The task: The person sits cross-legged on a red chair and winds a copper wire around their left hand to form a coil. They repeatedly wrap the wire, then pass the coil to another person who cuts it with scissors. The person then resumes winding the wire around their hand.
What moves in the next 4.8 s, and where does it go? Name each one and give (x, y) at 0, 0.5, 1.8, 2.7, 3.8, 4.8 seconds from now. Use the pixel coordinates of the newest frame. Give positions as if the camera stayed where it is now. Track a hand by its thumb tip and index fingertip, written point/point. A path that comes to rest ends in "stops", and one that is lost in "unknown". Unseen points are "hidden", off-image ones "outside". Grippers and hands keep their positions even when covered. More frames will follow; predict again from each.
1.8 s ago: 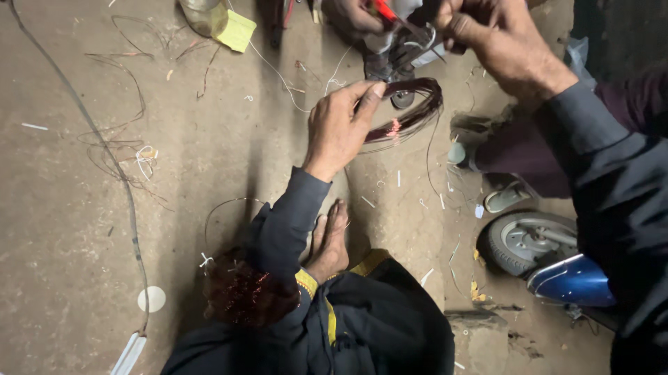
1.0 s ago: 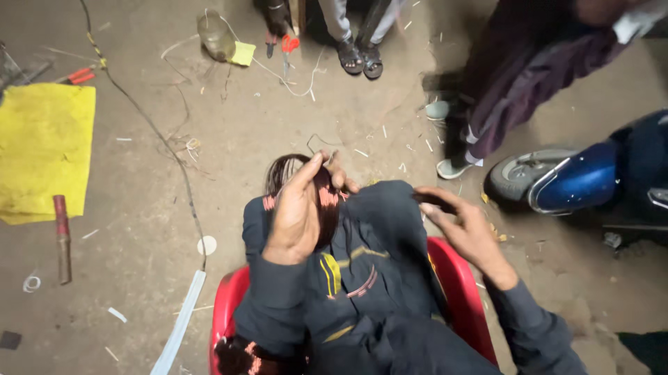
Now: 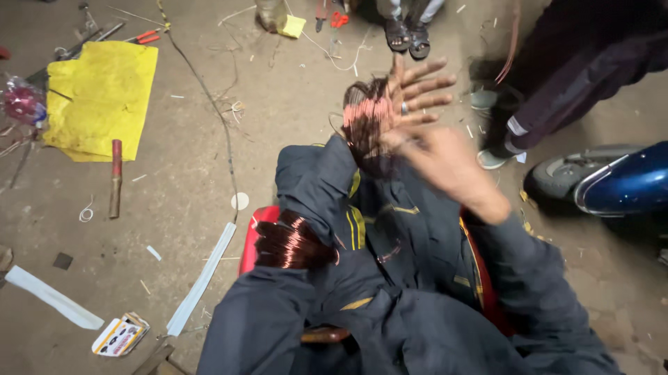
loose copper wire coil: (367, 123) (319, 109) (329, 232) (333, 227) (326, 234) (355, 227)
left hand: (392, 52)/(445, 62) (331, 24)/(402, 45) (357, 182)/(392, 154) (350, 157)/(379, 156) (351, 151)/(380, 155) (370, 122)/(407, 108)
right hand: (397, 142)/(395, 139) (399, 79)/(374, 108) (433, 93)/(411, 90) (443, 72)/(428, 57) (441, 125)/(447, 106) (474, 152)/(471, 148)

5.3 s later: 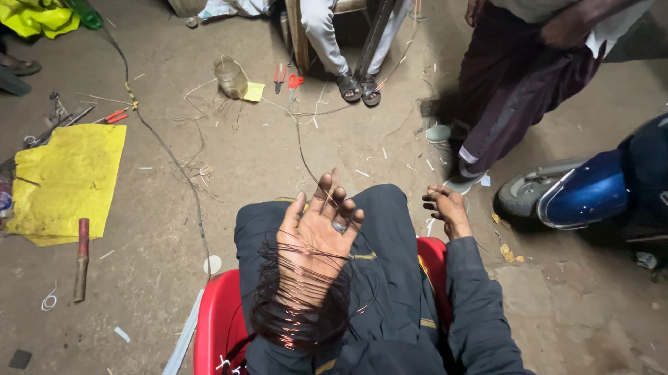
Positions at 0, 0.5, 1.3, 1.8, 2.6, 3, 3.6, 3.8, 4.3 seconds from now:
loose copper wire coil: (300, 297) (300, 299) (299, 295) (299, 294) (298, 295) (290, 294) (287, 274) (282, 274) (289, 267)
left hand: (302, 194)/(330, 178) (304, 198)/(335, 177) (300, 195)/(329, 172) (296, 192)/(330, 167) (303, 194)/(333, 173) (302, 195)/(330, 175) (286, 187)/(318, 166) (282, 186)/(314, 161) (290, 182)/(324, 167)
right hand: (431, 192)/(429, 189) (429, 192)/(427, 189) (430, 191)/(427, 188) (430, 189)/(427, 186) (428, 189)/(426, 187) (430, 191)/(427, 188) (431, 193)/(428, 192) (431, 196)/(428, 193) (373, 138)/(334, 170)

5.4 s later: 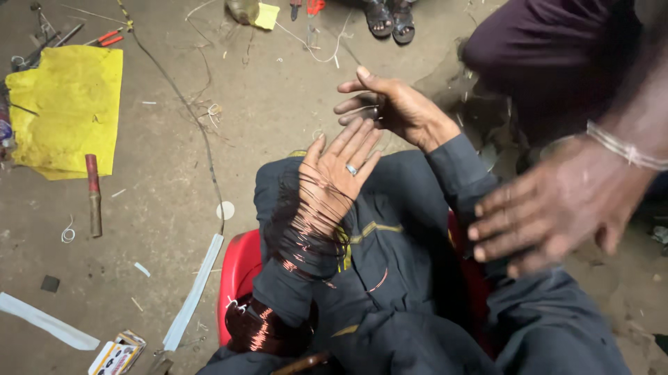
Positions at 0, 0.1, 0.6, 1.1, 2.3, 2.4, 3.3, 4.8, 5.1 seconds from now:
loose copper wire coil: (307, 227) (306, 226) (296, 221) (297, 228) (316, 248) (317, 245) (316, 224) (320, 222) (322, 221)
left hand: (320, 134)/(362, 119) (319, 134)/(360, 118) (310, 135)/(347, 116) (315, 140)/(350, 121) (333, 154)/(370, 138) (331, 149)/(370, 134) (333, 134)/(373, 115) (343, 136)/(386, 126) (346, 138)/(389, 127)
right hand: (362, 73)/(343, 94) (365, 73)/(352, 85) (396, 113)/(398, 104) (391, 85)/(338, 100) (428, 91)/(421, 86) (427, 91)/(418, 89) (411, 98)/(391, 105) (422, 87)/(394, 99) (416, 87)/(380, 106)

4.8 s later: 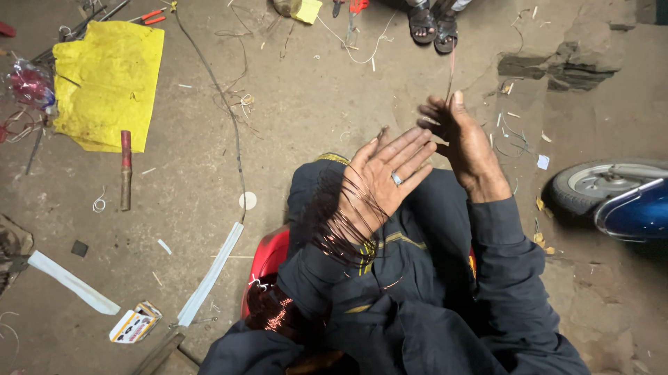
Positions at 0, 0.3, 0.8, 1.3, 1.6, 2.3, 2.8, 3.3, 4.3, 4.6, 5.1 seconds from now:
loose copper wire coil: (341, 221) (344, 220) (343, 221) (339, 223) (338, 230) (335, 233) (334, 234) (336, 234) stops
right hand: (462, 94)/(428, 101) (456, 94)/(413, 108) (448, 99)/(453, 84) (451, 102)/(409, 121) (466, 101)/(408, 119) (474, 105)/(425, 108) (469, 104)/(429, 106) (470, 96)/(423, 101) (476, 100)/(450, 98) (470, 97)/(416, 104) (471, 99)/(425, 105)

